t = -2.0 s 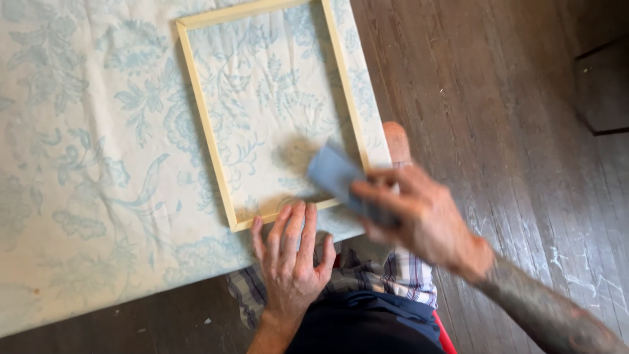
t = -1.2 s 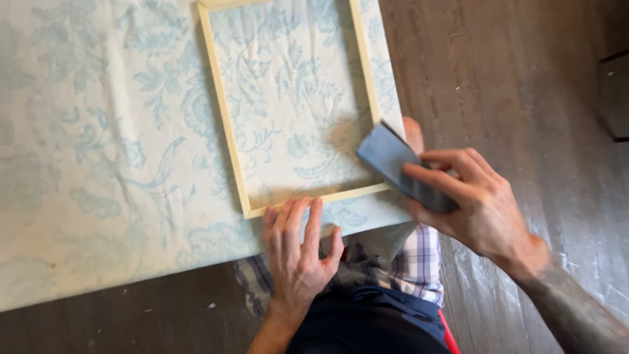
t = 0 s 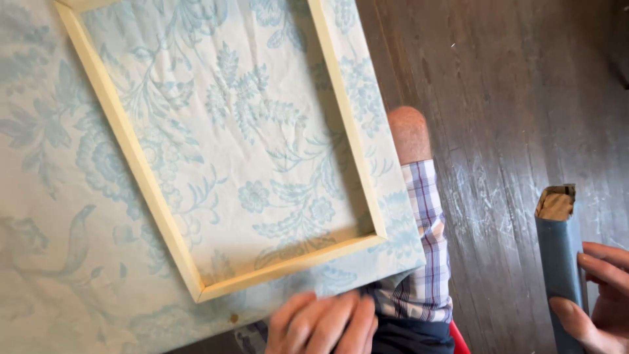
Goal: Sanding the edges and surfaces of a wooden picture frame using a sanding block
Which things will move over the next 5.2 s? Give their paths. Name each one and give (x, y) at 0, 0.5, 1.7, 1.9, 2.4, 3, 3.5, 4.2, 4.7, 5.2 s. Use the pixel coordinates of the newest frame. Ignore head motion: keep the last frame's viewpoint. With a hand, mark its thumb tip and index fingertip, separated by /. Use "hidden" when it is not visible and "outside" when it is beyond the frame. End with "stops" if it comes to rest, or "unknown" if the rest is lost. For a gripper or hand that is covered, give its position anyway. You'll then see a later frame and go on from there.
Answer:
light wooden picture frame: (236, 123) (238, 125) (235, 124) (238, 121) (235, 132) (234, 133) (232, 132) (232, 133) (226, 133) (226, 128)
blue sanding block: (562, 275) (533, 278) (368, 228) (407, 204) (393, 251) (385, 249) (367, 223) (382, 249) (372, 214) (410, 230)
left hand: (376, 316)/(370, 299) (401, 275)/(377, 227) (337, 283)/(326, 255) (338, 283)/(326, 256) (336, 288)/(325, 260) (336, 292)/(323, 264) (334, 293)/(322, 265) (332, 292)/(321, 265) (331, 288)/(319, 263) (328, 288)/(320, 265)
right hand: (558, 299)/(587, 257) (526, 302)/(552, 258) (380, 264)/(375, 228) (401, 252)/(397, 212) (404, 275)/(394, 237) (396, 274)/(385, 236) (374, 267)/(369, 226) (394, 275)/(383, 235) (379, 256)/(373, 217) (407, 268)/(402, 226)

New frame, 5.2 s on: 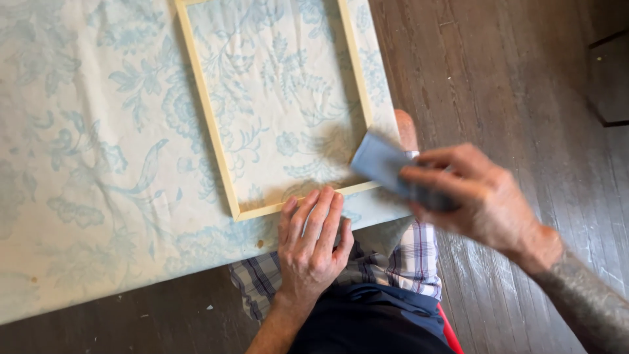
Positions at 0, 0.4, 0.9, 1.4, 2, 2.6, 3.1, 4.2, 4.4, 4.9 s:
light wooden picture frame: (282, 91) (285, 94) (283, 94) (290, 92) (335, 110) (291, 108) (288, 98) (290, 106) (286, 112) (293, 106)
blue sanding block: (409, 177) (394, 162) (400, 191) (377, 180) (530, 218) (507, 219) (496, 217) (489, 223) (463, 223) (424, 178)
left hand: (345, 217)/(340, 197) (346, 217)/(340, 197) (347, 221)/(336, 210) (343, 218)/(334, 211) (415, 253)/(411, 246) (350, 220)/(358, 205) (350, 206)/(365, 198) (348, 212)/(338, 172) (316, 230)/(314, 210) (344, 207)/(344, 205)
right hand: (406, 210)/(403, 171) (395, 203)/(392, 165) (400, 215)/(395, 180) (385, 212)/(379, 178) (516, 229)/(540, 198) (498, 231)/(518, 200) (491, 233)/(508, 200) (481, 239)/(497, 206) (455, 234)/(466, 202) (414, 211)/(423, 174)

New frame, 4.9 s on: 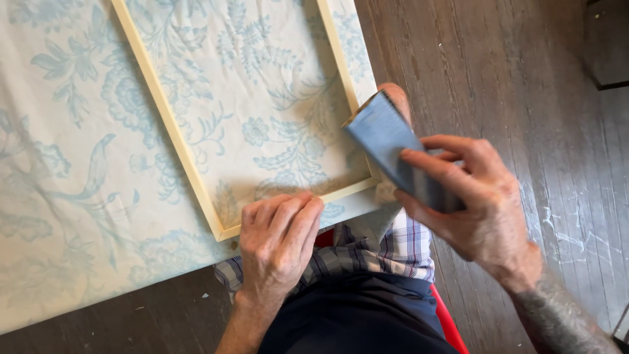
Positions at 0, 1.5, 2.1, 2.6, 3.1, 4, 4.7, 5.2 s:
blue sanding block: (408, 163) (360, 187) (364, 182) (386, 149) (375, 193) (358, 191) (386, 187) (356, 171)
right hand: (397, 199)/(406, 159) (371, 218)/(365, 179) (371, 214)/(365, 174) (375, 194)/(378, 152) (376, 216)/(372, 178) (370, 217)/(362, 180) (389, 210)/(382, 175) (365, 206)/(358, 167)

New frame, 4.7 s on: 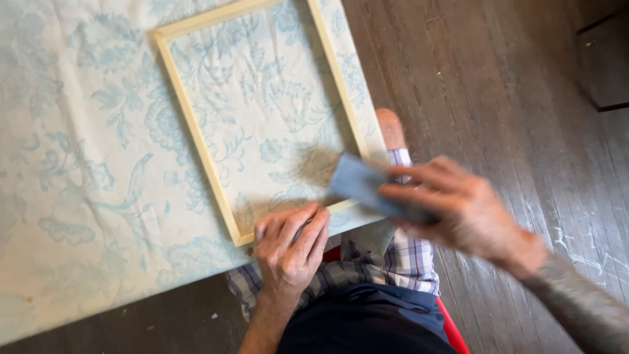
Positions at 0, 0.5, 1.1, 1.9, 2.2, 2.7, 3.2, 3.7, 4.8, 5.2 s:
light wooden picture frame: (270, 116) (272, 113) (272, 113) (271, 114) (271, 114) (345, 70) (345, 87) (276, 106) (276, 103) (235, 139)
blue sanding block: (388, 195) (362, 181) (379, 170) (398, 193) (400, 185) (537, 214) (503, 227) (485, 221) (490, 220) (484, 220)
left hand: (327, 210)/(327, 211) (327, 211)/(326, 210) (326, 211)/(325, 209) (323, 213)/(317, 204) (320, 213)/(316, 203) (389, 248)/(388, 240) (379, 259)/(382, 240) (321, 214)/(318, 201) (351, 134)/(345, 110) (252, 230)/(255, 204)
right hand: (392, 216)/(384, 184) (371, 213)/(363, 178) (375, 207)/(375, 171) (392, 228)/(387, 190) (390, 217)/(387, 183) (523, 219)/(541, 194) (494, 228)/(508, 203) (477, 225)/(488, 202) (484, 228)/(496, 202) (480, 232)/(492, 204)

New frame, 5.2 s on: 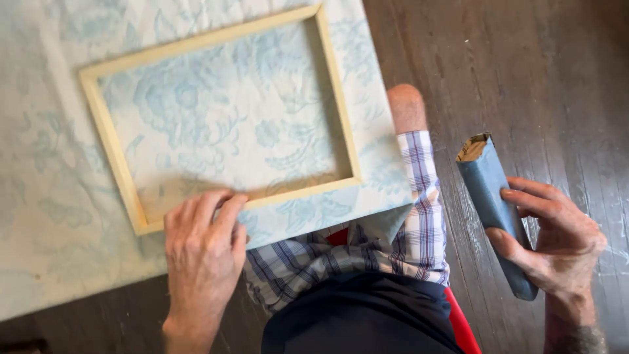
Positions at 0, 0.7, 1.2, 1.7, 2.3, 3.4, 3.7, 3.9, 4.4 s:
light wooden picture frame: (224, 123) (237, 123) (228, 127) stops
blue sanding block: (496, 216) (398, 170) (354, 178) (393, 165) (394, 166) (377, 204) (372, 203) (355, 182) (390, 167)
left hand: (245, 220)/(245, 193) (314, 203)/(311, 197) (295, 206)/(303, 202) (300, 202)/(303, 203) stops
right hand: (491, 229)/(507, 199) (392, 203)/(393, 165) (358, 213)/(351, 176) (376, 205)/(373, 168) (382, 208)/(378, 168) (385, 226)/(372, 188) (377, 228)/(368, 188) (359, 219)/(351, 179) (378, 210)/(371, 169)

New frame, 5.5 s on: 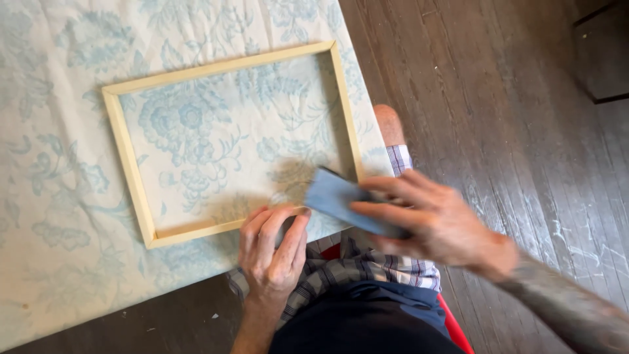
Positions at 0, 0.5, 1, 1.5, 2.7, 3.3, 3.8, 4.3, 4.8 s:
blue sanding block: (366, 208) (366, 176) (390, 181) (359, 202) (363, 192) (363, 184) (392, 174) (364, 205) (367, 174)
right hand: (375, 230)/(361, 194) (366, 210)/(359, 171) (381, 215)/(373, 176) (363, 230)/(352, 191) (374, 218)/(355, 185) (374, 213)/(357, 181) (385, 207)/(371, 173) (376, 223)/(356, 193) (373, 210)/(357, 174)

